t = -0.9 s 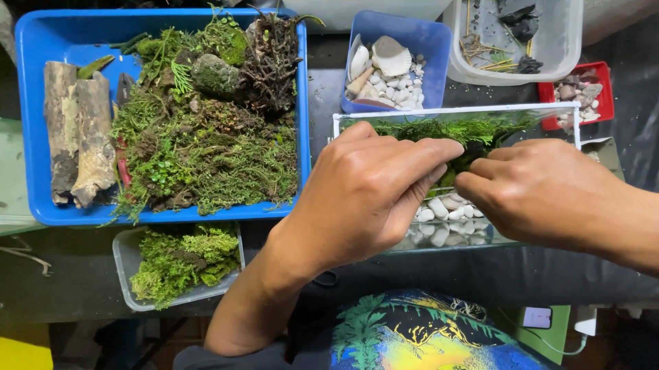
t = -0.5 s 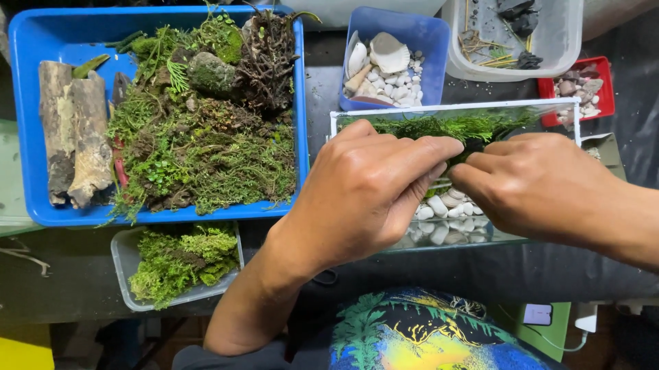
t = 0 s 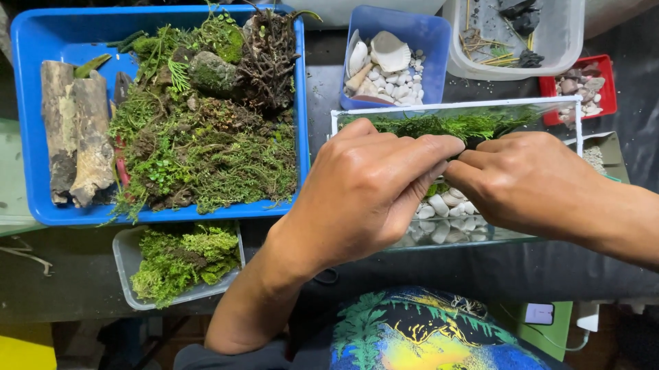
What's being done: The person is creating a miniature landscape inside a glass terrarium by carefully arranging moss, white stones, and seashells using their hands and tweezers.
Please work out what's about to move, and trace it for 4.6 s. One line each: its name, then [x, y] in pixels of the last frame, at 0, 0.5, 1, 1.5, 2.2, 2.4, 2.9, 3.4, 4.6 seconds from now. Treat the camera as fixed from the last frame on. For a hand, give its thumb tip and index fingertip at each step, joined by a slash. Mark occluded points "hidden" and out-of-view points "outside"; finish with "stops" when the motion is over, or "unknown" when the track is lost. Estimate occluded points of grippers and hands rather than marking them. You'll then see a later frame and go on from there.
left hand: [434, 166]/[457, 149] [424, 165]/[452, 149] [417, 169]/[453, 151] [420, 169]/[454, 151] [421, 169]/[455, 151] [423, 166]/[454, 153] [416, 169]/[455, 153] [428, 159]/[459, 140] [421, 195]/[431, 176]
right hand: [479, 170]/[474, 184] [454, 183]/[449, 197] [444, 186]/[453, 193] [443, 192]/[452, 196] [443, 191]/[451, 195] [445, 189]/[457, 195] [441, 190]/[450, 197] [446, 173]/[459, 189] [518, 177]/[517, 180]

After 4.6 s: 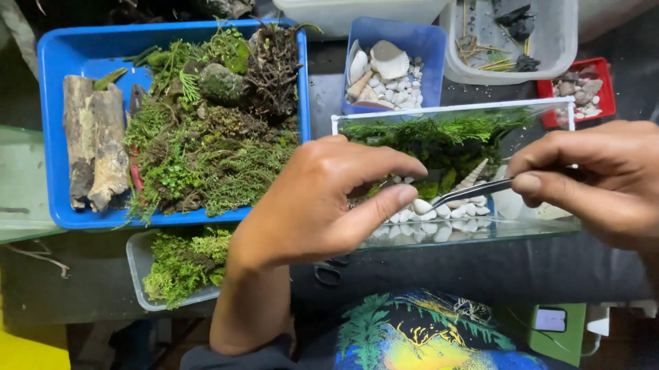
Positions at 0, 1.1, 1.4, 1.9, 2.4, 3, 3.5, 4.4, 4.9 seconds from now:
metal tweezers: hidden [487, 179] [483, 177] [489, 179] [489, 183] [496, 164] [461, 174] [431, 199] [442, 189]
small white seashell: hidden [439, 148] [437, 144] [434, 141] [437, 138] [445, 147] [406, 177] [408, 189] [409, 195]
left hand: [413, 194]/[423, 177] [430, 155]/[437, 141] [430, 154]/[436, 143] [428, 150]/[430, 142] [429, 149]/[431, 139] [442, 158]/[446, 155] [413, 148]/[424, 127] [423, 158]/[436, 144] [424, 159]/[437, 145]
right hand: [512, 178]/[511, 180] [518, 195]/[520, 187] [500, 190]/[507, 174] [502, 187]/[503, 182] [498, 195]/[502, 179] [507, 179]/[509, 171] [480, 184]/[475, 183] [447, 201]/[464, 200] [459, 192]/[469, 189]

